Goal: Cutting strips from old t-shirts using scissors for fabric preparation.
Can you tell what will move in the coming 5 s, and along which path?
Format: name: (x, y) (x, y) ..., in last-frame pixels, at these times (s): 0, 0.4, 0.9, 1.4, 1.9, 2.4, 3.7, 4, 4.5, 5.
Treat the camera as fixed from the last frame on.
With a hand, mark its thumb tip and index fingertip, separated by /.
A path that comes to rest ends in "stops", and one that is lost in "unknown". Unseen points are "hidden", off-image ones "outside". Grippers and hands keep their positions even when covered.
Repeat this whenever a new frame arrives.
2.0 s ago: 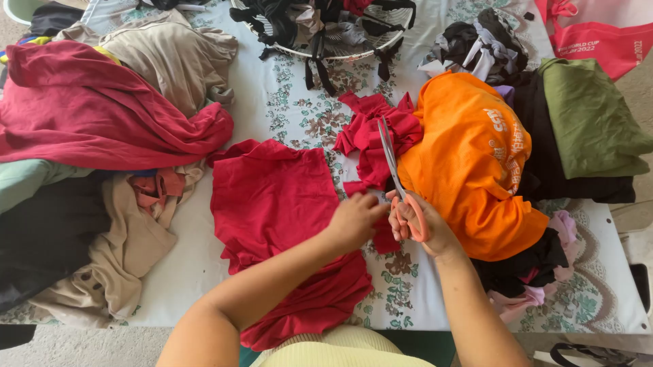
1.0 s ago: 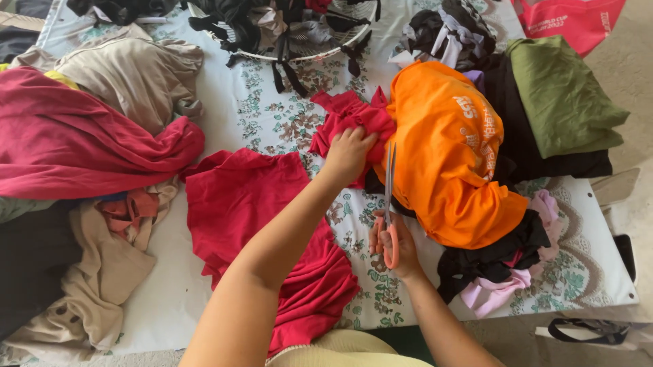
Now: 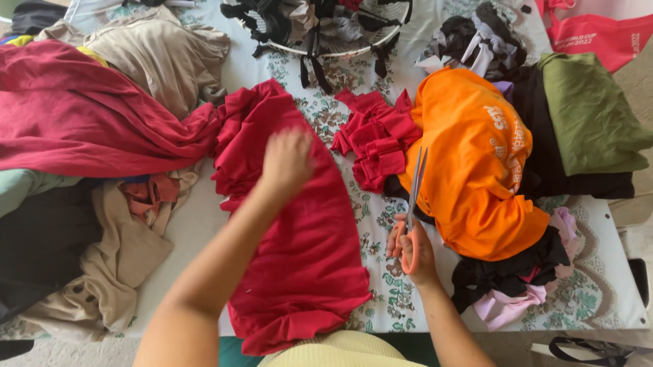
orange-handled scissors: (410, 216) (405, 217) (388, 210) (362, 196) (368, 204) stops
red t-shirt with cut edge: (296, 219) (282, 209) (274, 185) (264, 189) (267, 194) (265, 190) (270, 190) (272, 196) stops
left hand: (310, 160)/(306, 134) (321, 191)/(312, 158) (340, 255)/(342, 224) (300, 250)/(316, 231) (318, 210)/(332, 199) (323, 205)/(324, 206) (338, 238)/(331, 225) (301, 263)/(301, 257) (328, 189)/(327, 164) (333, 213)/(328, 181)
right hand: (403, 235)/(396, 216) (398, 235)/(392, 214) (382, 234)/(383, 213) (354, 229)/(350, 211) (351, 223)/(343, 218) (345, 227)/(334, 200) (340, 227)/(344, 227) (345, 240)/(346, 236) (347, 249)/(352, 250) (371, 231)/(372, 218)

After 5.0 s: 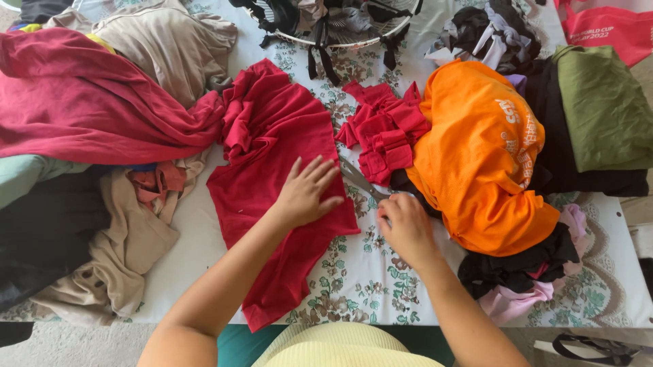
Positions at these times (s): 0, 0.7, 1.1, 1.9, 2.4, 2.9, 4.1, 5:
orange-handled scissors: (377, 194) (386, 196) (380, 222) (386, 236) (388, 260) (362, 240) (355, 237) (357, 228)
red t-shirt with cut edge: (281, 183) (283, 174) stops
left hand: (342, 202)/(337, 169) (348, 217)/(338, 182) (345, 222)/(345, 188) (333, 218)/(336, 207) (336, 208)/(335, 200) (341, 216)/(345, 204) (342, 206)/(344, 206) (348, 212)/(348, 210)
right hand: (380, 221)/(382, 208) (407, 219)/(404, 216) (386, 247)/(387, 222) (399, 254)/(391, 234) (406, 270)/(390, 264) (371, 256)/(361, 246) (358, 252)/(355, 251) (359, 242)/(356, 245)

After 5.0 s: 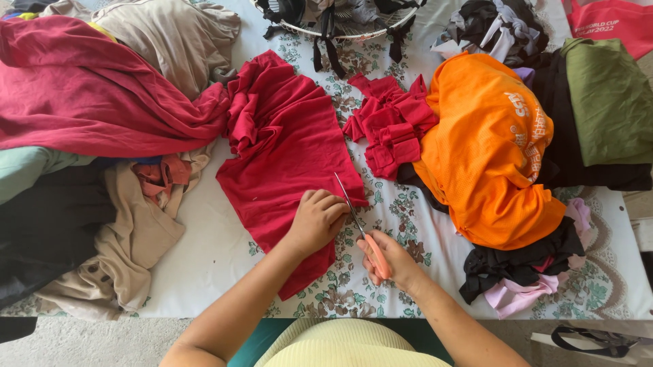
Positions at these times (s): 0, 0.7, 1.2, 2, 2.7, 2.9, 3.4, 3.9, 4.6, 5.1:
orange-handled scissors: (360, 228) (360, 231) (362, 231) (359, 218) (356, 210) (355, 210) (361, 212) (360, 217) (359, 220) (358, 225)
left hand: (349, 212)/(349, 210) (327, 177)/(342, 158) (336, 206)/(351, 186) (335, 208)/(362, 185) (337, 205)/(362, 182) (337, 207)/(361, 175) (347, 243)/(356, 219) (351, 237)/(349, 229) (332, 180)/(337, 160) (330, 217)/(335, 200)
right hand: (360, 241)/(357, 244) (362, 242)/(357, 248) (364, 242)/(359, 243) (359, 229)/(354, 232) (352, 220)/(351, 225) (356, 219)/(356, 231) (366, 223)/(369, 239) (361, 229)/(363, 238) (359, 232)/(358, 231) (357, 244)/(359, 237)

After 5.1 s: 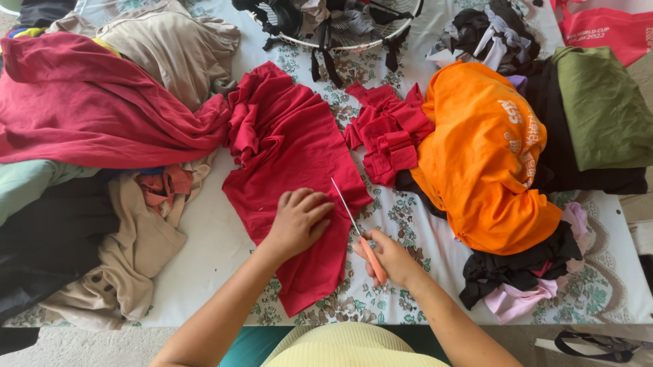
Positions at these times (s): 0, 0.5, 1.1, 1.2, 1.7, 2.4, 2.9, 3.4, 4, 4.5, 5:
orange-handled scissors: (357, 229) (357, 225) (354, 222) (352, 218) (355, 215) (354, 214) (357, 214) (358, 219) (358, 212) (362, 220) (358, 213)
red t-shirt with cut edge: (293, 183) (293, 185) (293, 185) (293, 185) (291, 186) (295, 188) (298, 189) (298, 195) (301, 195) (299, 195) (304, 198)
left hand: (329, 222)/(334, 205) (338, 234)/(342, 221) (338, 234)/(344, 223) (337, 234)/(343, 224) (337, 238)/(348, 215) (343, 236)/(347, 223) (343, 248)/(356, 225) (352, 242)/(358, 217) (351, 250)/(359, 225) (350, 245)/(356, 215) (355, 253)/(362, 227)
right hand: (356, 249)/(358, 242) (356, 240)/(356, 237) (352, 233)/(351, 235) (349, 229)/(349, 230) (357, 221)/(357, 234) (353, 224)/(358, 221) (356, 223)/(360, 219) (360, 230)/(361, 226) (359, 222)/(363, 221) (363, 230)/(367, 231) (358, 224)/(361, 222)

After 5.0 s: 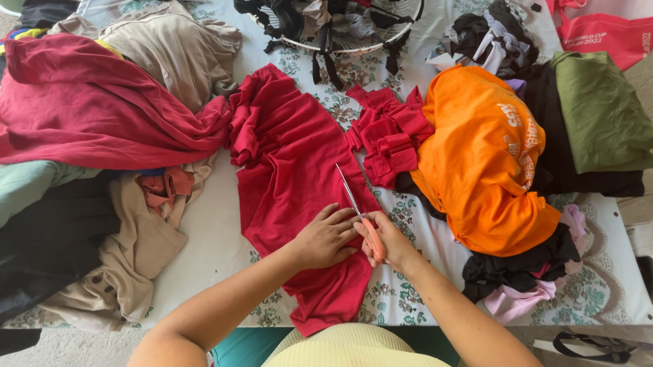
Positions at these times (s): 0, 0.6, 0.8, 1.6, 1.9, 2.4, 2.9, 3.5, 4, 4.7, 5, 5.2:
orange-handled scissors: (358, 212) (362, 215) (362, 215) (363, 216) (364, 222) (368, 227) (367, 223) (365, 217) (363, 213) (363, 211) stops
left hand: (354, 251)/(362, 225) (352, 242)/(358, 212) (351, 239)/(359, 210) (359, 257)/(367, 231) (339, 187)/(344, 167) (342, 148)/(331, 123) (361, 263)/(366, 234) (364, 264)/(370, 231) (364, 266)/(371, 231) (362, 260)/(366, 224) (361, 262)/(368, 223) (361, 266)/(370, 228)
right hand: (358, 223)/(361, 220) (364, 223)/(365, 224) (364, 224)/(366, 224) (367, 226)/(366, 223) (368, 232)/(365, 229) (371, 236)/(369, 236) (372, 236)/(371, 235) (368, 229)/(369, 228) (365, 224)/(365, 223) (364, 222)/(365, 221) (364, 215)/(363, 218) (364, 217)/(366, 221)

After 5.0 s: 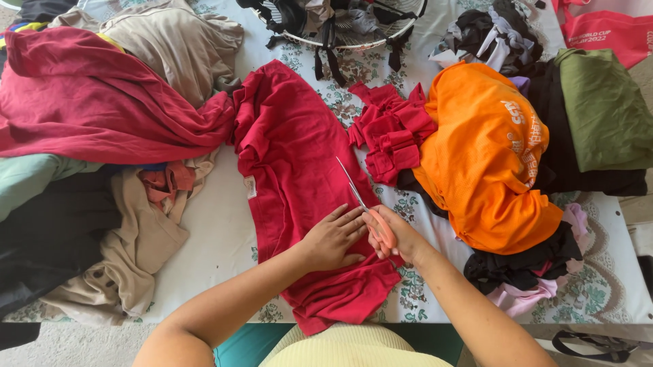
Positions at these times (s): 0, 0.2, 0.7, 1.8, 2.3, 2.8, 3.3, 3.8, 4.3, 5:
red t-shirt with cut edge: (309, 197) (309, 197) (308, 198) (306, 201) (307, 203) (307, 205) (304, 208) (306, 209) (303, 212) (306, 216)
left hand: (363, 261)/(369, 222) (362, 265)/(371, 227) (356, 239)/(360, 203) (355, 250)/(360, 212) (358, 256)/(363, 223) (358, 260)/(365, 226) (352, 249)/(360, 215) (355, 259)/(362, 224) (351, 245)/(356, 211) (356, 263)/(364, 227)

